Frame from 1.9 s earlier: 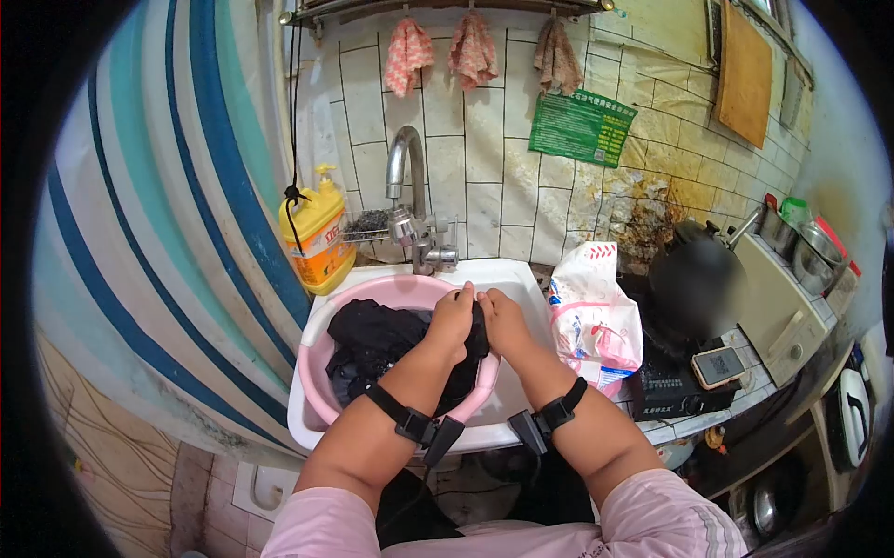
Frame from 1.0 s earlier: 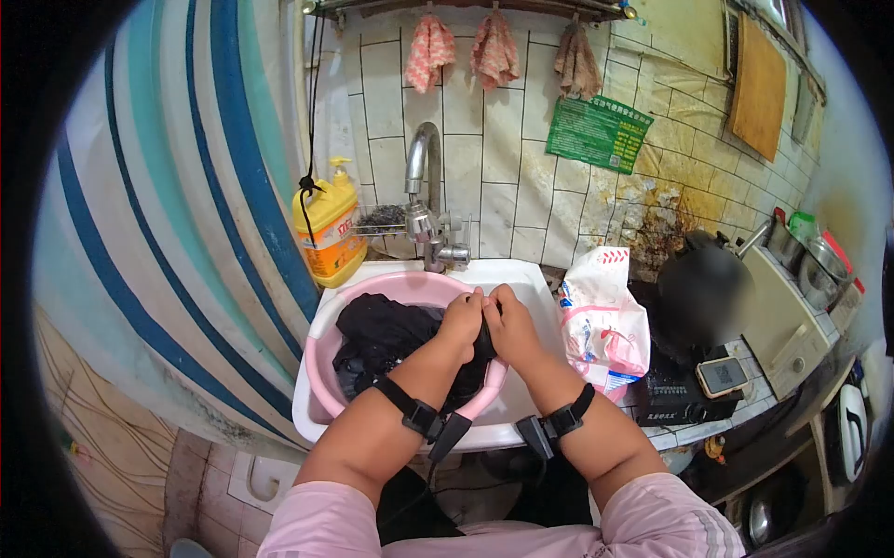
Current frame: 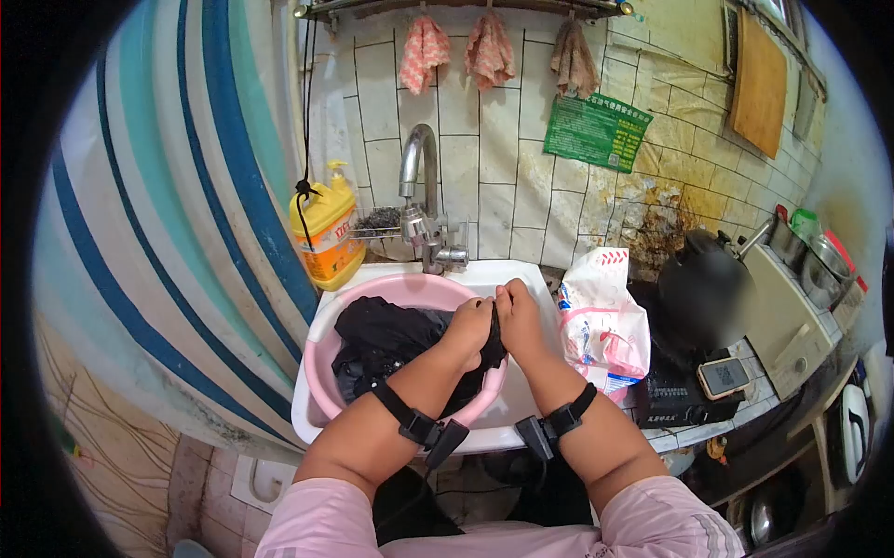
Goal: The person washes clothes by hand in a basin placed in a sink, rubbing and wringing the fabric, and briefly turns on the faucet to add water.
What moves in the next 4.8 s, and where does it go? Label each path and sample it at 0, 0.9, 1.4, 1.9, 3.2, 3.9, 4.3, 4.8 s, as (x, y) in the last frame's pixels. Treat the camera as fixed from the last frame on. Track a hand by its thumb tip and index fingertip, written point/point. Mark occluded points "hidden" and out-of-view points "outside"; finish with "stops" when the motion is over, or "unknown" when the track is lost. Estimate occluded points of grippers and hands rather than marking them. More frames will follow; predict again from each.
chrome faucet handle: (458, 255) (458, 255) (458, 255) (458, 255) (458, 255) (474, 246) stops
left hand: (492, 295)/(502, 302) (498, 295)/(507, 306) (491, 290)/(502, 304) (491, 293)/(505, 306) (490, 295)/(488, 312) (510, 350)/(498, 345) stops
right hand: (499, 285)/(506, 294) (504, 287)/(509, 299) (500, 288)/(505, 300) (489, 292)/(496, 305) (498, 287)/(501, 330) (462, 227)/(469, 244) stops

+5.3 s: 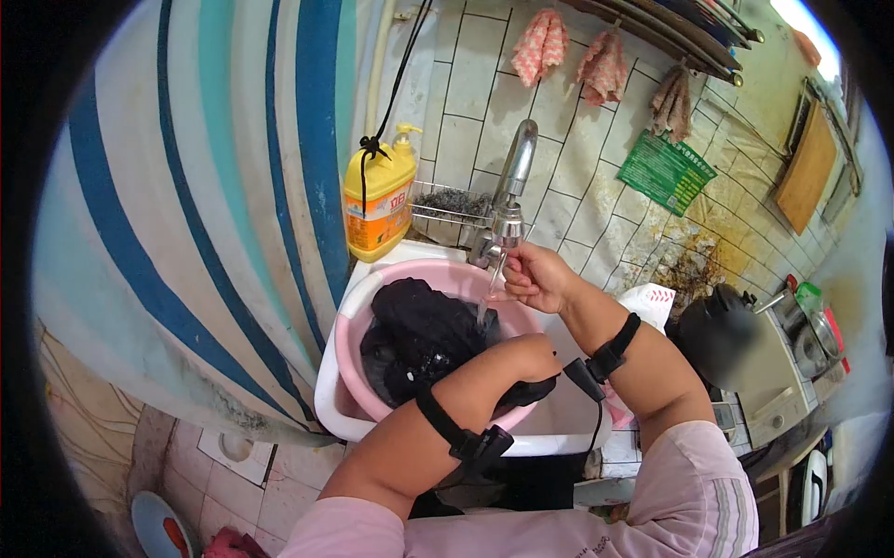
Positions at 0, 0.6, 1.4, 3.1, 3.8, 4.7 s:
right hand: (508, 245)/(521, 262) (509, 240)/(520, 258) (546, 225)/(543, 236) outside outside outside

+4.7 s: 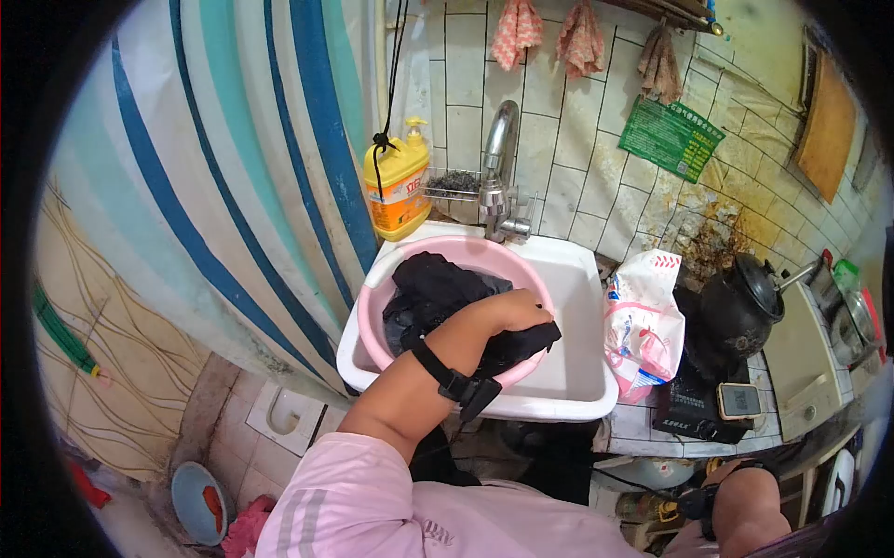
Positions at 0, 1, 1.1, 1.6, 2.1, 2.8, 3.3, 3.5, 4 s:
black garment: (447, 304) (444, 304) (441, 301) (451, 299) (456, 298) (493, 334) (500, 336) (496, 336) (457, 301)
left hand: (550, 318)/(539, 314) (555, 318)/(541, 317) (552, 316)/(539, 313) (555, 318)/(543, 316) (559, 319)/(543, 321) (554, 315)/(547, 321) (556, 309)/(546, 318) (557, 310)/(547, 316) (548, 266)/(549, 282)
right hand: outside (655, 462)/(673, 463) (658, 476)/(675, 476) (679, 519)/(689, 518) (616, 519)/(610, 502) (592, 274)/(592, 261) (649, 245)/(649, 238) (655, 248)/(658, 246) (563, 262)/(574, 287)

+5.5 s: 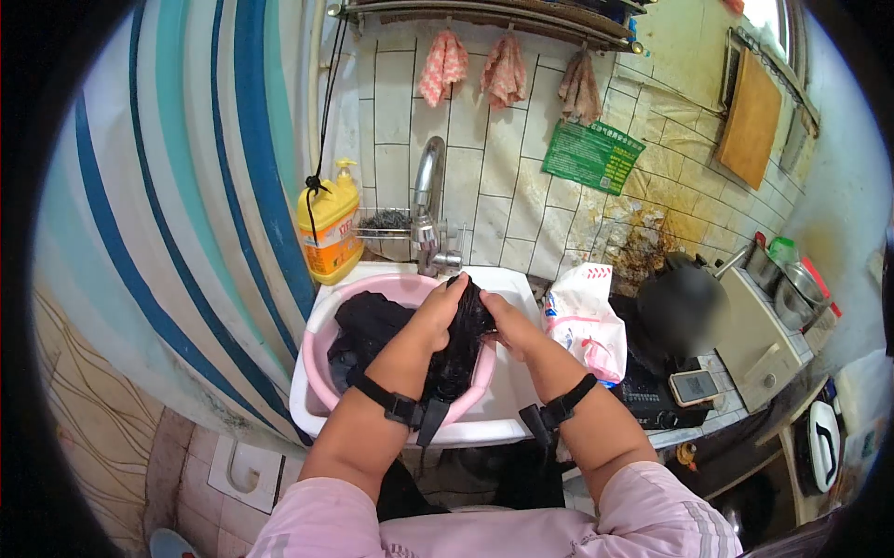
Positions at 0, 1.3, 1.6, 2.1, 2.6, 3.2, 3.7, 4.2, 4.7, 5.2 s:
left hand: (464, 270)/(477, 283) (462, 290)/(475, 299) (454, 282)/(465, 293) (473, 287)/(484, 295) (471, 286)/(486, 296) (470, 287)/(485, 295) (475, 294)/(490, 302) (473, 289)/(486, 295) (472, 290)/(483, 303) (469, 285)/(481, 295)

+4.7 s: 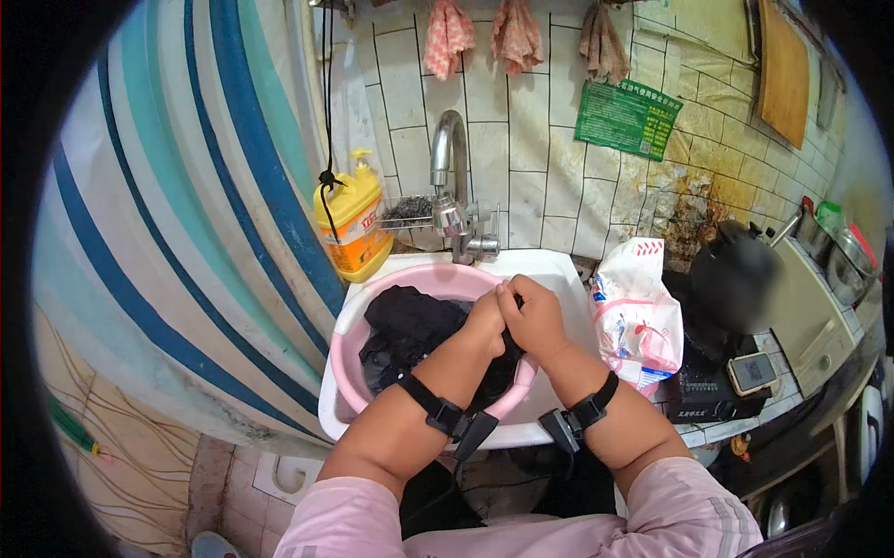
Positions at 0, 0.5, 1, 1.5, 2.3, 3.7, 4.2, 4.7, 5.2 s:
black garment: (426, 333) (427, 334) (426, 334) (429, 335) (461, 348) (445, 353) (445, 353) (449, 348) (441, 334)
left hand: (510, 277)/(523, 290) (506, 271)/(520, 281) (506, 276)/(517, 286) (508, 274)/(519, 284) (486, 271)/(469, 254) outside/(359, 543) outside/(368, 548) (487, 485)/(488, 455) (518, 291)/(497, 281)
right hand: (504, 282)/(516, 294) (507, 281)/(514, 294) (518, 275)/(526, 289) (520, 273)/(526, 289) (529, 276)/(532, 284) (520, 280)/(526, 288) (520, 281)/(526, 290) (519, 281)/(525, 290) (522, 270)/(523, 289)

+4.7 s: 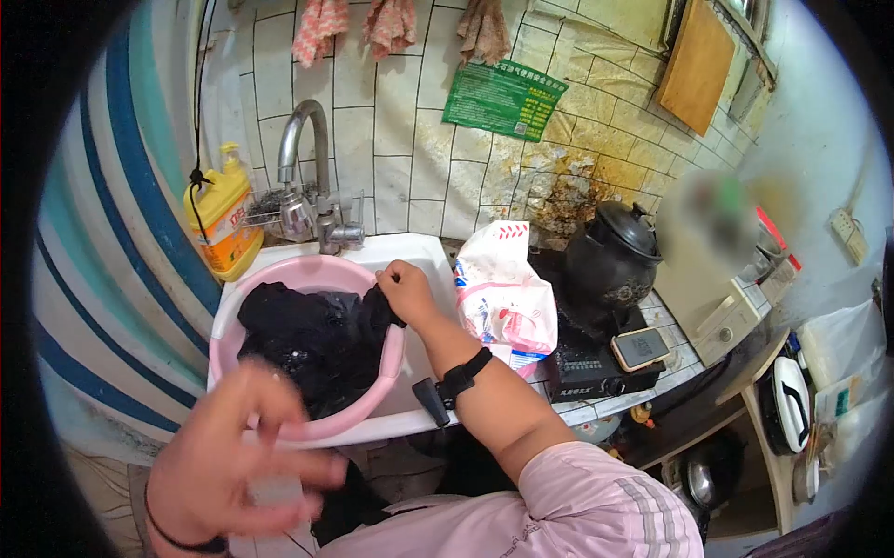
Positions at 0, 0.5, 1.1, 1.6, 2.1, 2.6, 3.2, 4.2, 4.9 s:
black garment: (316, 343) (305, 330) (304, 333) (302, 331) (305, 334) (305, 334) (303, 331) (297, 333) (314, 326)
left hand: (316, 494)/(309, 467) (377, 281)/(358, 272) (371, 326)/(364, 306) (358, 260)/(366, 260) (363, 274)/(370, 277) (365, 256)/(380, 266) (360, 264)/(377, 272) (362, 265)/(383, 271) (376, 337)/(375, 315)
right hand: (378, 271)/(386, 278) (380, 259)/(384, 278) (377, 272)/(379, 267) (370, 270)/(364, 268) (355, 277)/(366, 274) (373, 264)/(376, 275) (371, 264)/(377, 276) (359, 269)/(369, 279) (425, 233)/(419, 237)

